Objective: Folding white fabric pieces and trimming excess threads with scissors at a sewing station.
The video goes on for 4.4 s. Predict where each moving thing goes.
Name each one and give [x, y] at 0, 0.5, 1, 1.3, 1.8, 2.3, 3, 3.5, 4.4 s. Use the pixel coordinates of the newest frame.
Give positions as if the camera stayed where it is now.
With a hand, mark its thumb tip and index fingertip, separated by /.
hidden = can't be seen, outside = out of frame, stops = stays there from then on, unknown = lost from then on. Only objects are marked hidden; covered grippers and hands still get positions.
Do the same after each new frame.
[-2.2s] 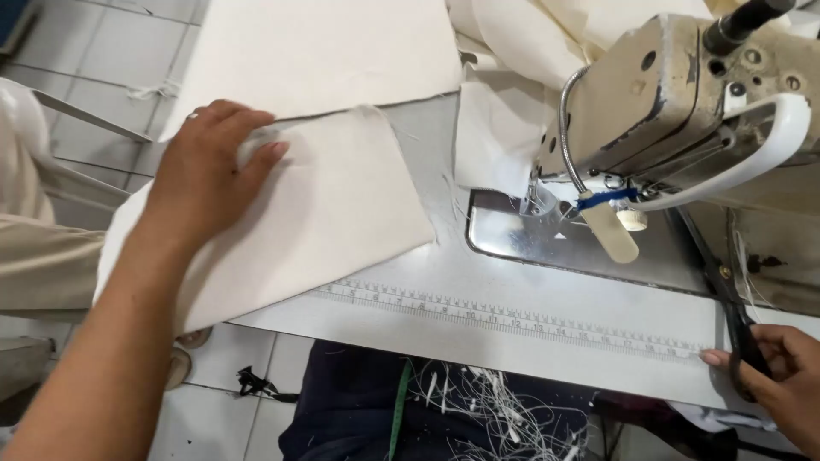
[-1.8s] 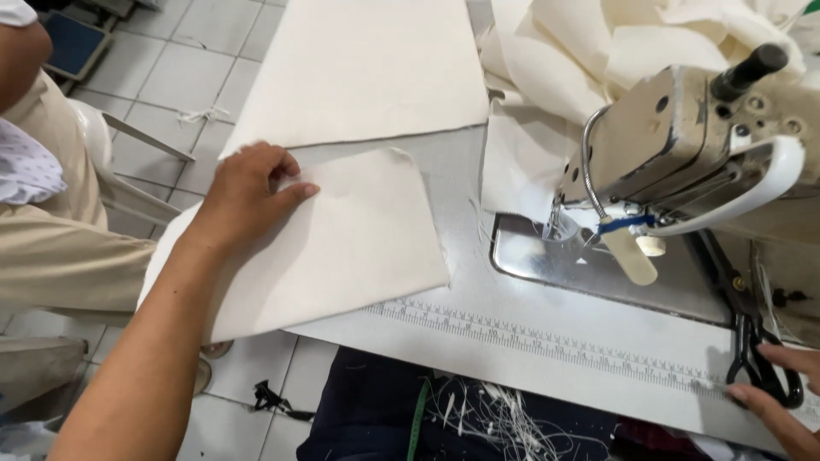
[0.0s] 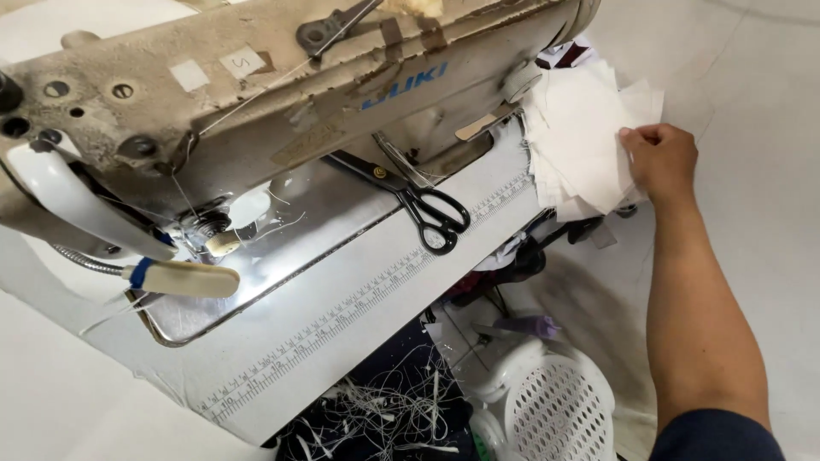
black scissors: [391, 183] [391, 183] [391, 183] [391, 183] [391, 183] [391, 183] [391, 183] [391, 183] [350, 417]
large white fabric panel: [77, 397] [77, 397] [77, 397] [77, 397] [77, 397] [77, 397] [77, 397] [77, 397] outside
small white fabric piece: [583, 134] [590, 115] [588, 134] [448, 231] outside outside outside outside outside
right hand: [625, 134]/[632, 141] [642, 121]/[644, 122] [616, 151]/[622, 146] outside/[306, 458] outside [104, 420]/[85, 382] [102, 401]/[85, 385] [206, 366]/[183, 340] [392, 429]/[391, 417]

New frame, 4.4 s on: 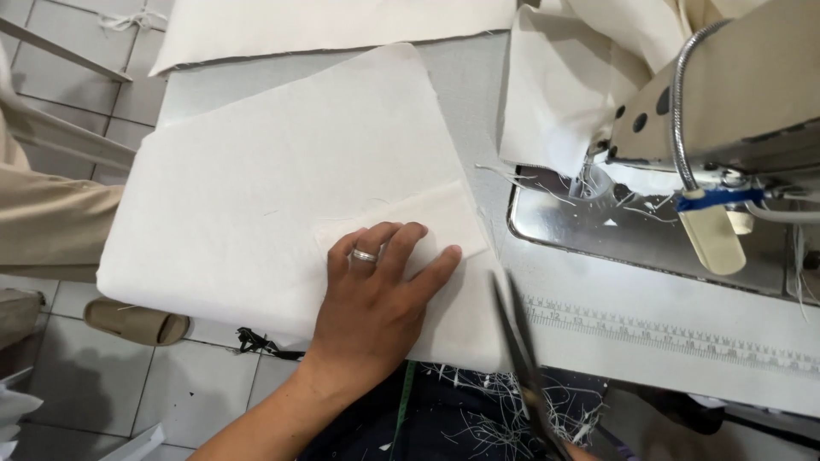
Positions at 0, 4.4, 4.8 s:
black scissors: [532, 391] [758, 237] [758, 237]
large white fabric panel: [301, 205] [304, 184] [304, 184]

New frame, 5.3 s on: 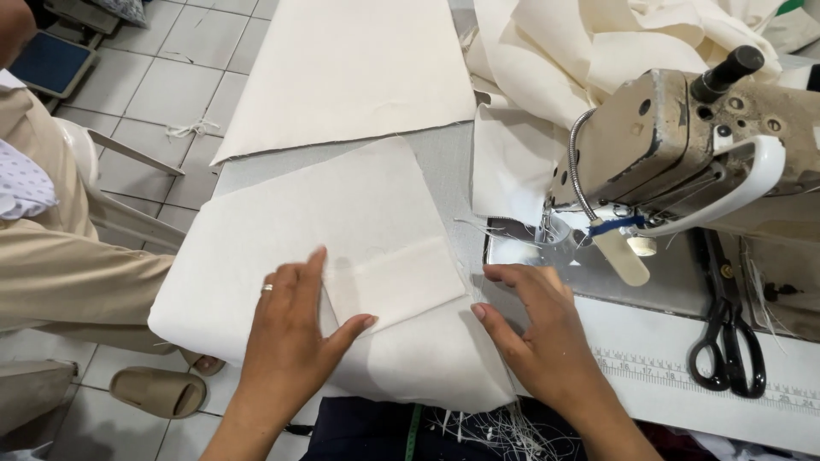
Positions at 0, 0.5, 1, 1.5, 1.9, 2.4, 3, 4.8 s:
large white fabric panel: [327, 256] [327, 256] [327, 256] [327, 256] [327, 256] [320, 262] [380, 278] [379, 254]
small white fabric piece: [397, 284] [406, 289] [397, 293] [404, 287] [402, 287] [410, 299] [504, 335] [499, 278]
left hand: [366, 321]/[331, 261] [335, 329]/[338, 319] [340, 251]/[335, 253] [347, 249]/[341, 249] [346, 249]/[340, 244] [445, 290]/[434, 229] [541, 338]/[534, 261] [526, 306]/[521, 271]
right hand: [479, 309]/[485, 277] [466, 329]/[489, 248] [458, 299]/[467, 266] [463, 300]/[469, 281] [462, 303]/[463, 288] [472, 329]/[468, 287] [554, 305]/[555, 270] outside

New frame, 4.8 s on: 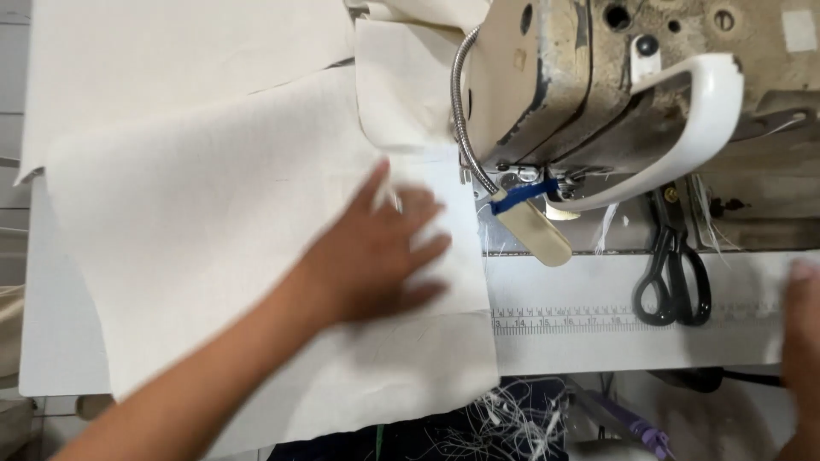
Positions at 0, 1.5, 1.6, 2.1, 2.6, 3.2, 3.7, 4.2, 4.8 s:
large white fabric panel: [269, 250] [262, 243] [265, 221] [253, 173] [237, 177] [469, 7] [433, 59] stops
small white fabric piece: [410, 256] [401, 222] [399, 199] [390, 133] [396, 131] hidden hidden hidden hidden
large white fabric panel: [179, 45] [179, 45] [179, 45] [179, 45] [179, 45] [179, 45] [179, 45] outside [220, 238]
left hand: [443, 285]/[435, 243] [435, 366]/[452, 291] [432, 349]/[453, 274] [420, 274]/[444, 199] [382, 147]/[327, 92] [508, 46]/[512, 58] [300, 24]/[287, 20] outside outside/[299, 426]
right hand: [807, 262]/[779, 292] [499, 312]/[469, 288] [502, 292]/[470, 275] [516, 281]/[547, 243] [800, 250]/[812, 329] [475, 325]/[489, 285] [473, 323]/[486, 279] [469, 327]/[483, 285] [383, 438]/[382, 389]

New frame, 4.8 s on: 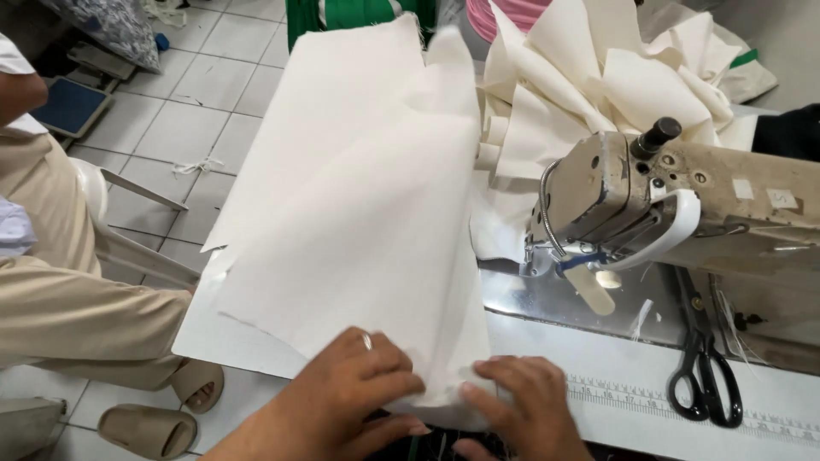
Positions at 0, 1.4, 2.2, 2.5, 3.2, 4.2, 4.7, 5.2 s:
large white fabric panel: [372, 256] [310, 392] [325, 361] [322, 362] [323, 356] [326, 340] [313, 351] [296, 349]
large white fabric panel: [429, 90] [326, 175] stops
left hand: [428, 428]/[418, 389] outside [209, 321]/[202, 316] [216, 319]/[210, 291] [215, 318]/[202, 287] [464, 394]/[459, 298] [458, 400]/[438, 295] [450, 402]/[431, 296]

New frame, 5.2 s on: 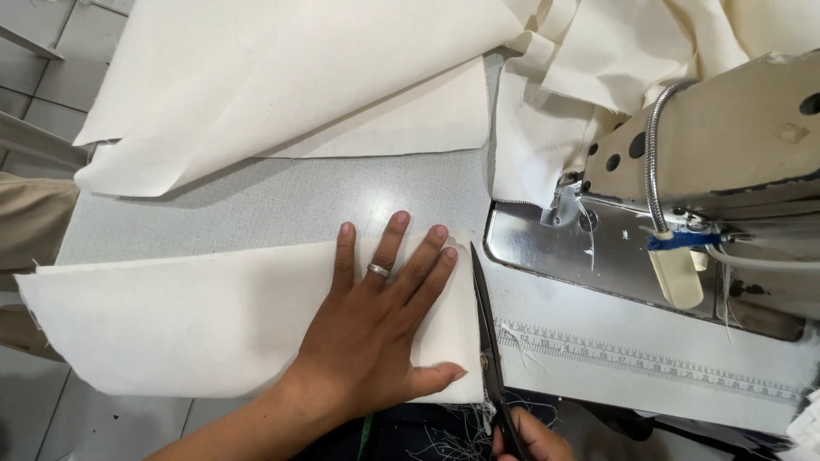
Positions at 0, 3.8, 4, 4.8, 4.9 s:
black scissors: hidden hidden [601, 440] [721, 322] [722, 314]
large white fabric panel: [263, 320] [297, 251] [319, 253] [319, 266] [319, 266]
left hand: [460, 376]/[453, 251] [452, 302]/[487, 282] [453, 314]/[488, 293] outside [518, 403]/[555, 360]

